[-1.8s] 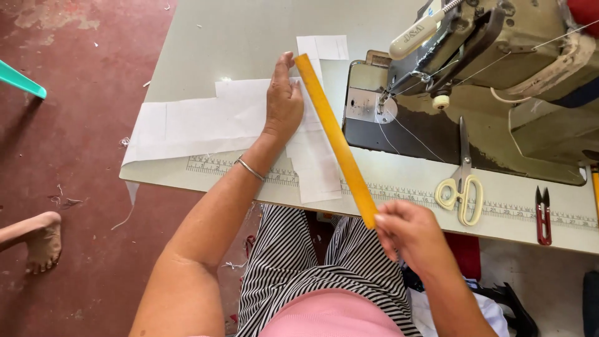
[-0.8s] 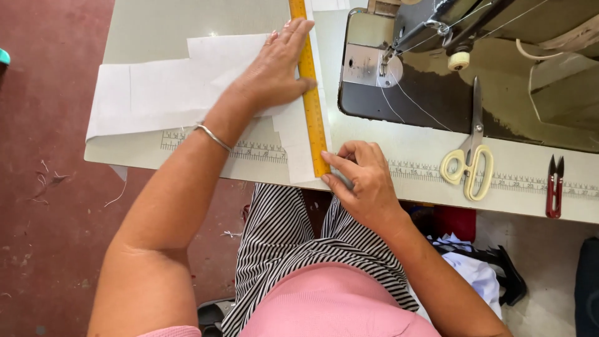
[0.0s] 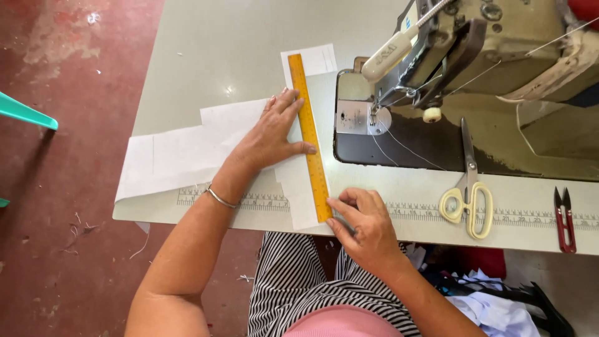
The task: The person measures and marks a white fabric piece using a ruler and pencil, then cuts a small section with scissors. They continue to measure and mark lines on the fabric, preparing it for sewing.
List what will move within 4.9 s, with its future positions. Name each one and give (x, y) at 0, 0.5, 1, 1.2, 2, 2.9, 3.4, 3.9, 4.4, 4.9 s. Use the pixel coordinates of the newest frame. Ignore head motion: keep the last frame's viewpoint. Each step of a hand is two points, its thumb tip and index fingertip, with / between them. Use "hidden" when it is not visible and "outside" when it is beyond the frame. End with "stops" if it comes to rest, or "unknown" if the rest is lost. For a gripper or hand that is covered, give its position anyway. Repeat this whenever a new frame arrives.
left hand: (320, 151)/(304, 100) (317, 148)/(301, 98) (320, 159)/(302, 98) (321, 158)/(302, 98) (321, 159)/(303, 101) (323, 159)/(302, 98) (320, 158)/(301, 96) (318, 158)/(299, 99) (318, 163)/(297, 93) (312, 167)/(297, 90)
right hand: (330, 219)/(328, 202) (330, 219)/(330, 199) (332, 218)/(334, 196) (343, 212)/(341, 192) (334, 216)/(333, 198) (342, 212)/(338, 196) (330, 218)/(330, 197) (325, 219)/(325, 200) stops

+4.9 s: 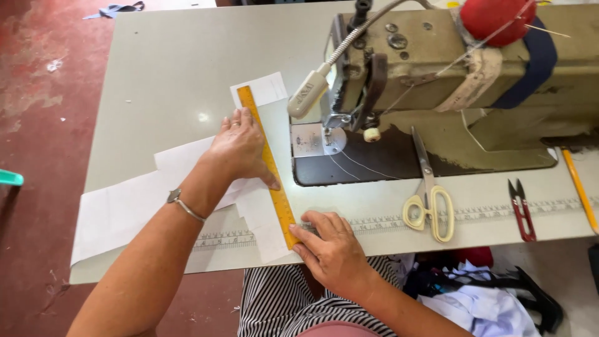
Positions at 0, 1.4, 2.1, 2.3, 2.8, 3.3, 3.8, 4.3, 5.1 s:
yellow ruler: (270, 168) (278, 167) (280, 169) (280, 168) (276, 167) (291, 199) (322, 193) (348, 186) (356, 191)
large white fabric piece: (198, 181) (198, 181) (198, 181) (198, 181) (193, 180) (215, 246) (255, 251) (263, 242) (248, 243)
yellow pencil: (580, 191) (467, 264) (290, 130) (291, 128) (347, 194) (466, 178) (477, 183) stops
left hand: (280, 193)/(255, 118) (284, 193)/(256, 124) (287, 190)/(257, 119) (288, 189)/(257, 118) (280, 187)/(252, 123) (301, 216)/(260, 164) (277, 198)/(237, 166) (247, 171)/(230, 158) (253, 187)/(239, 142)
right hand: (296, 245)/(294, 228) (415, 244)/(412, 238) (276, 121)/(272, 102) (277, 120)/(273, 103) (358, 204)/(347, 183) (448, 204)/(446, 182) (355, 246)/(351, 221) (382, 236)/(382, 214) (290, 209)/(283, 190)

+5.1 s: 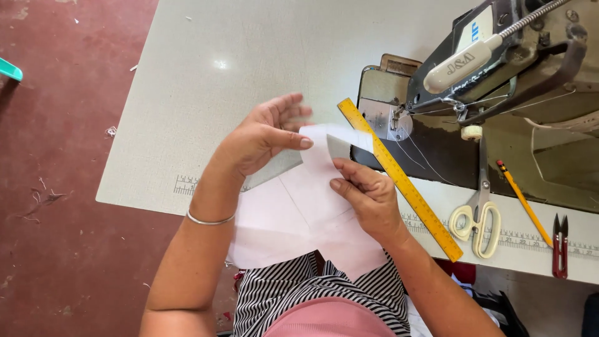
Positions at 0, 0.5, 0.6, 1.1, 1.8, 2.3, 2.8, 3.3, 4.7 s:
large white fabric piece: (298, 206) (317, 218) (321, 218) (324, 220) (328, 215) (326, 215) (326, 215) (325, 220) (320, 222)
cream-handled scissors: (482, 196) (482, 196) (482, 196) (482, 196) (482, 196) (483, 199) (414, 252) (378, 219) (360, 204)
left hand: (310, 149)/(298, 97) (342, 147)/(341, 153) (345, 147)/(347, 155) (336, 152)/(338, 169) (351, 162)/(354, 165) (347, 160)/(356, 153) (349, 161)/(357, 154) (349, 162)/(359, 155) (342, 159)/(326, 176)
right hand: (337, 181)/(334, 160) (355, 194)/(354, 167) (358, 191)/(358, 162) (355, 185)/(353, 158) (388, 190)/(380, 182) (475, 225)/(488, 198) (416, 306)/(417, 254) (382, 267)/(383, 222) (360, 246)/(363, 206)

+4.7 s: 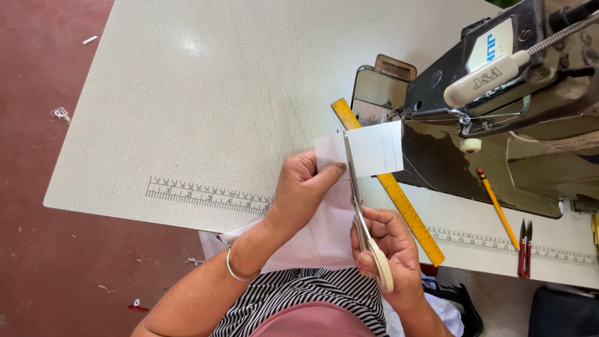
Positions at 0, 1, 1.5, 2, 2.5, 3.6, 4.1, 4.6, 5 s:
large white fabric piece: (316, 229) (316, 228) (317, 230) (310, 230) (306, 230) (306, 231) (306, 231) (309, 234) (303, 223)
cream-handled scissors: (360, 213) (359, 211) (358, 212) (349, 211) (345, 210) (345, 209) (345, 209) (425, 231) (472, 191)
left hand: (342, 164)/(325, 181) (341, 164)/(321, 181) (340, 165)/(329, 179) (326, 147)/(325, 164) (323, 146)/(321, 165) (323, 147)/(321, 164) (323, 146)/(322, 165) (323, 144)/(327, 155) (315, 118)/(305, 130)
right hand: (360, 257)/(362, 214) (357, 256)/(360, 213) (357, 254)/(359, 213) (348, 253)/(350, 212) (345, 250)/(346, 212) (342, 249)/(346, 211) (341, 249)/(347, 212) (416, 267)/(427, 231) (466, 221)/(472, 198)

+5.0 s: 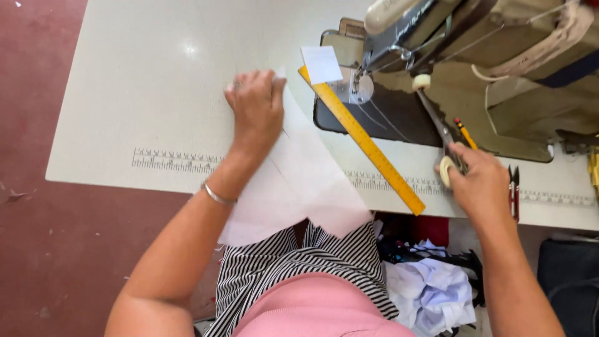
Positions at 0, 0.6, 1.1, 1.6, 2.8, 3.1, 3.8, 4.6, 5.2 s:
yellow ruler: (361, 139) (361, 139) (361, 139) (361, 139) (337, 164) (335, 143) (303, 131) stops
large white fabric piece: (283, 183) (262, 131) (255, 136) (235, 132) (216, 148) (210, 138) (212, 133) (213, 127) (213, 127)
small white fabric square: (322, 65) (322, 65) (322, 65) (322, 65) (322, 65) (322, 65) (322, 65) (336, 60) (472, 134)
left hand: (280, 80)/(274, 94) (264, 26)/(257, 21) (291, 35)/(284, 23) (275, 28)/outside (295, 149)/(281, 112) (296, 146)/(286, 106) (306, 132)/(298, 92) (304, 133)/(294, 93) (311, 143)/(295, 92)

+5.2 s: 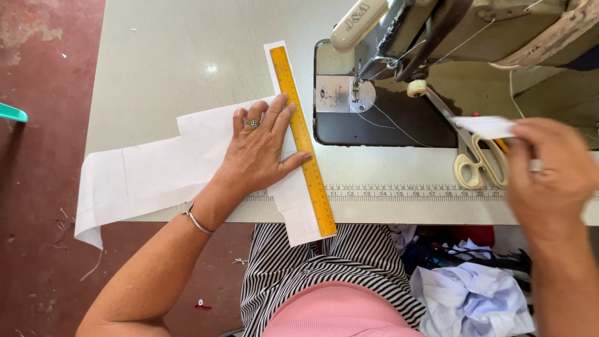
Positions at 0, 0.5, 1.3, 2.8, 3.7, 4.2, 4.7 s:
yellow ruler: (303, 141) (304, 140) (306, 135) (303, 128) (299, 129) (303, 135) (300, 124)
small white fabric square: (485, 126) (520, 140) stops
left hand: (310, 155)/(290, 106) (308, 152)/(290, 106) (310, 154)/(290, 107) (307, 143)/(291, 94) (313, 180)/(293, 104) (315, 189)/(294, 92) (307, 185)/(287, 101)
right hand: (516, 135)/(509, 131) (416, 209)/(411, 194) (333, 234)/(334, 214) (319, 225)/(319, 201) (317, 226)/(316, 205) (419, 198)/(417, 188) (570, 203)/(573, 196)

